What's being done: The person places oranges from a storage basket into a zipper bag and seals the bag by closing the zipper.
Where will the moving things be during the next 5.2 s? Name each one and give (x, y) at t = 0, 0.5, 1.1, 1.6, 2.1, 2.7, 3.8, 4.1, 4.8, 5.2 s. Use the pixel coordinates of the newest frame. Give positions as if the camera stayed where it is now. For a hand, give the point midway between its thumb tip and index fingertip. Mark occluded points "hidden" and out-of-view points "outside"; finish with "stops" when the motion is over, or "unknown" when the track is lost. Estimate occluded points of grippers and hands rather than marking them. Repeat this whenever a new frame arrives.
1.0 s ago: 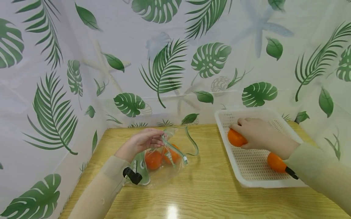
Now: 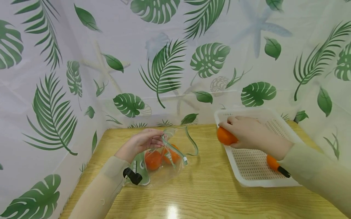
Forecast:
clear zipper bag with green print: (162, 158) (162, 158) (161, 157) (160, 157) (160, 157) (157, 156) stops
orange: (227, 135) (220, 134) (208, 135) (196, 138) (185, 138) (180, 136) (160, 164) stops
left hand: (171, 133) (171, 133) (170, 132) (169, 132) (168, 132) (168, 128) (165, 125) (164, 124) (166, 125) (168, 126)
right hand: (226, 134) (220, 133) (210, 134) (199, 136) (191, 136) (184, 134) (182, 132) (186, 131) (205, 131) (213, 132)

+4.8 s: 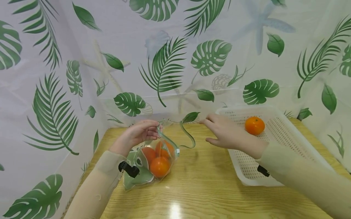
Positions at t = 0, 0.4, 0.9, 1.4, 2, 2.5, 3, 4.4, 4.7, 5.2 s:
right hand: (206, 130) (214, 131) (224, 134) (234, 131) (241, 127) (246, 126) (250, 124) stops

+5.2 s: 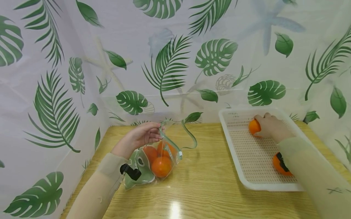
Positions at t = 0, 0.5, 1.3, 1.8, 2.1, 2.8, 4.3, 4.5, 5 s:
orange: (256, 128) (256, 127) (256, 128) (258, 129) (257, 130) (251, 133) (231, 132) (226, 132) (214, 132)
right hand: (254, 125) (254, 125) (254, 126) (255, 128) (253, 129) (247, 133) (230, 133) (226, 133) (216, 132)

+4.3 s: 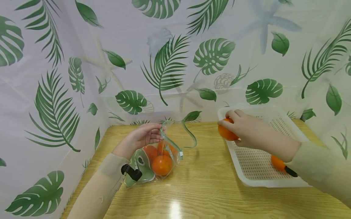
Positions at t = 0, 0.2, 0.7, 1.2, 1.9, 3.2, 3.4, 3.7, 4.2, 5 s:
orange: (229, 130) (225, 130) (213, 130) (202, 130) (186, 132) (169, 138) (167, 141) (167, 143) (176, 144) (176, 144)
left hand: (169, 126) (169, 126) (169, 126) (169, 126) (166, 126) (164, 125) (164, 125) (163, 125) stops
right hand: (228, 131) (225, 131) (214, 131) (203, 131) (189, 133) (172, 136) (172, 138) (172, 139) (175, 137) (196, 134)

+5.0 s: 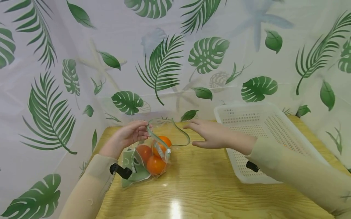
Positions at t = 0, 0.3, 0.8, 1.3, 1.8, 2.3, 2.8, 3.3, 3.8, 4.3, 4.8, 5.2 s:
right hand: (192, 133) (200, 132) (212, 133) (221, 132) (231, 131) (239, 134) (247, 137) (260, 143) (274, 150) (279, 151) (277, 149) (276, 150)

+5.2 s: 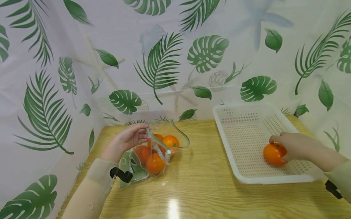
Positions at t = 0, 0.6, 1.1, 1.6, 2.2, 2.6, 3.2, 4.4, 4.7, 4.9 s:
large orange: (276, 154) (276, 154) (276, 153) (273, 153) (272, 151) (269, 145) (263, 139) (245, 127) (239, 127) (235, 126)
right hand: (274, 150) (274, 150) (273, 150) (270, 150) (268, 149) (264, 144) (259, 138) (243, 128) (238, 127) (235, 126)

